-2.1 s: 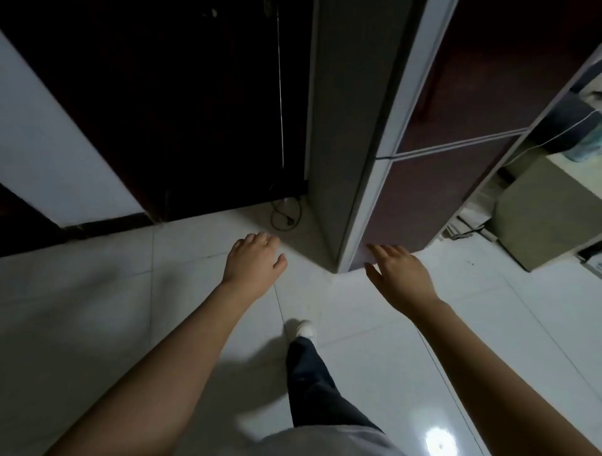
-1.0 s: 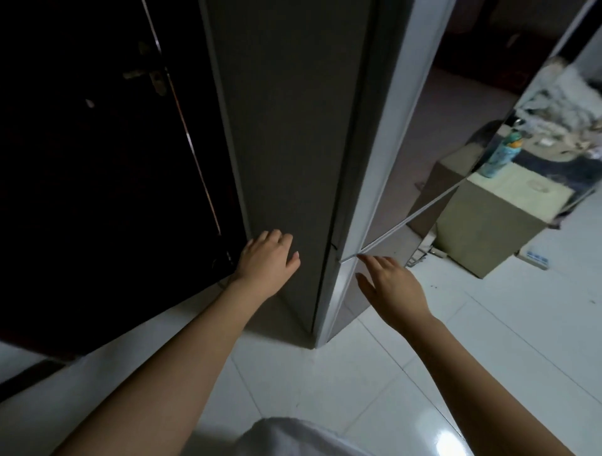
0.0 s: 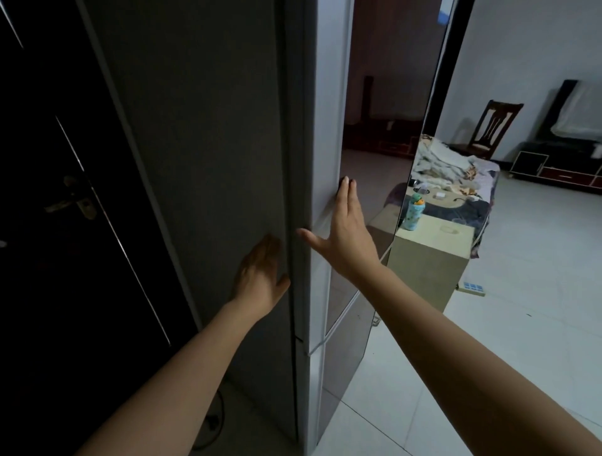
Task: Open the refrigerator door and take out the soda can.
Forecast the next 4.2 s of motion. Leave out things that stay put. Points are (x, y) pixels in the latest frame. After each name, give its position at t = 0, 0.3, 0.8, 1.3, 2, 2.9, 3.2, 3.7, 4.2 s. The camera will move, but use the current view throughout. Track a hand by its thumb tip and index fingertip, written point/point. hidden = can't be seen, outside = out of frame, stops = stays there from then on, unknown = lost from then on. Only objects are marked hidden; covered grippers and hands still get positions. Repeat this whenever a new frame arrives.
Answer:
maroon upper refrigerator door: (376, 132) (378, 139) (385, 146) (425, 161) (466, 173) (489, 146) (492, 143) (496, 135) (500, 126)
left hand: (290, 271)/(276, 229) (289, 273)/(276, 233) (292, 277)/(279, 237) (381, 328)/(368, 294) (511, 366)/(495, 328) outside outside outside outside
right hand: (297, 229)/(346, 175) (296, 230)/(346, 178) (325, 240)/(367, 188) (431, 263)/(462, 219) (587, 279)/(590, 250) outside outside outside outside

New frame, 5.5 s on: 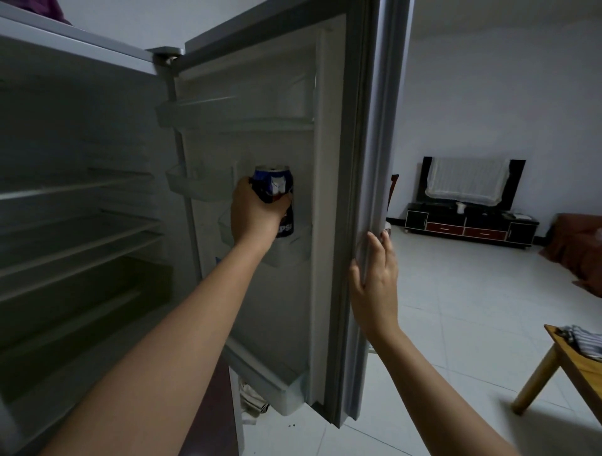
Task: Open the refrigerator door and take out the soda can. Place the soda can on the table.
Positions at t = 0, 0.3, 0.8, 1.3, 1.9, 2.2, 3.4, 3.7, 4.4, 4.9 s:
maroon upper refrigerator door: (287, 212) (278, 220) (283, 183) (267, 225) (138, 273) (58, 264) (6, 251) outside (34, 349) (34, 349)
blue Pepsi can: (275, 200) (268, 166) (273, 240) (226, 308) (27, 390) outside outside outside outside outside
left hand: (288, 192)/(267, 186) (287, 156)/(249, 147) (292, 239)/(252, 215) (245, 311)/(202, 282) (17, 406)/outside outside outside outside outside outside
right hand: (351, 260)/(368, 231) (357, 257)/(378, 229) (359, 265)/(381, 240) (340, 279)/(355, 256) (153, 352)/(178, 303) (31, 374)/(48, 317) outside outside outside outside

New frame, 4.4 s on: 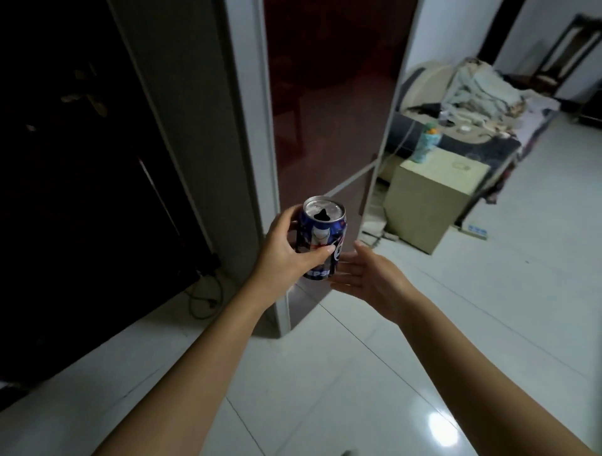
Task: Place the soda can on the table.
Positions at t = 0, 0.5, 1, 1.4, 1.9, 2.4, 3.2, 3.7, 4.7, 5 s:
blue Pepsi can: (321, 237) (506, 378) outside outside outside hidden hidden hidden outside outside
left hand: (333, 249)/(312, 208) (521, 413)/(513, 345) outside outside unknown
right hand: (351, 244)/(330, 262) (554, 406)/(512, 410) outside outside unknown

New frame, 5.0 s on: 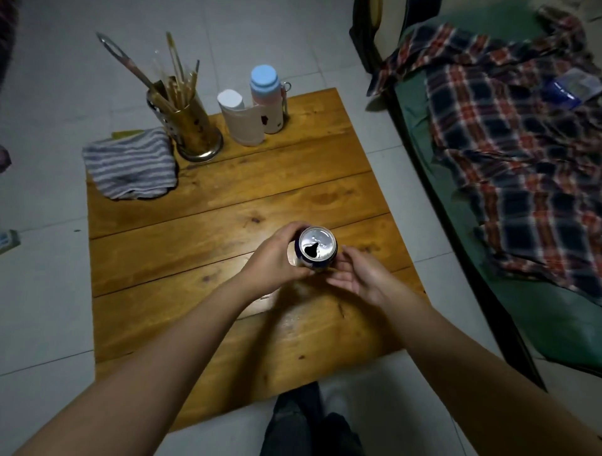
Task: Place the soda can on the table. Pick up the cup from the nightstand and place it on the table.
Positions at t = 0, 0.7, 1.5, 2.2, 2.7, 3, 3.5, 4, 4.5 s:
blue Pepsi can: (316, 249) (307, 242) (306, 242) (304, 242) (304, 242) (304, 242) (304, 242) hidden hidden
left hand: (314, 275)/(311, 229) (303, 260)/(303, 224) (299, 258)/(302, 223) (271, 262)/(266, 234) (191, 408)/(163, 367) outside outside unknown
right hand: (338, 247)/(327, 257) (324, 240)/(315, 248) (323, 241)/(314, 243) (333, 251)/(335, 243) (325, 354)/(306, 316) outside outside outside outside

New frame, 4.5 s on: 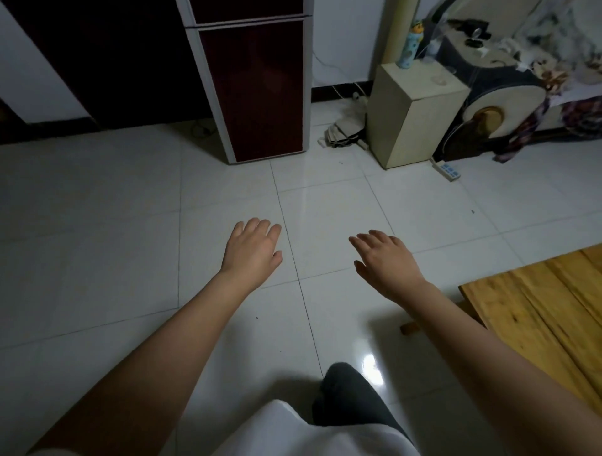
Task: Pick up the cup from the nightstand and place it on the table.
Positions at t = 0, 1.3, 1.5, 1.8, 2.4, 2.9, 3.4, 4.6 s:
clear plastic cup: (439, 80) (439, 80) (439, 80) (439, 80) (439, 80) (439, 80) (439, 80) (463, 55)
left hand: (277, 249)/(273, 226) (356, 60)/(355, 50) (364, 47)/(364, 39) (383, 33)/(385, 26) (423, 25)/(424, 20) (435, 41)/(437, 38) (425, 77)/(430, 73) (438, 61)/(439, 60)
right hand: (358, 259)/(352, 235) (396, 70)/(399, 60) (404, 56)/(408, 48) (418, 44)/(423, 38) (456, 33)/(460, 29) (464, 48)/(471, 44) (444, 77)/(459, 73) (454, 48)/(471, 44)

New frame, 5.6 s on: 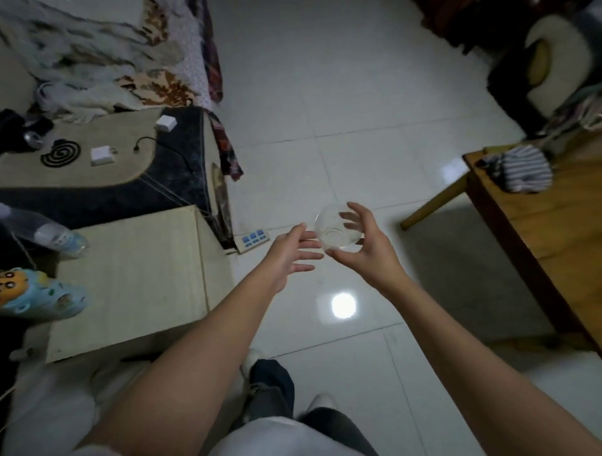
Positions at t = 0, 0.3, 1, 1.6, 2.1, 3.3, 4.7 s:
clear plastic cup: (338, 228) (450, 275) outside outside outside outside outside
left hand: (305, 224)/(319, 236) (416, 262)/(426, 280) (596, 370)/(584, 396) outside outside outside outside
right hand: (325, 249)/(345, 202) (438, 295)/(474, 255) outside outside outside outside outside

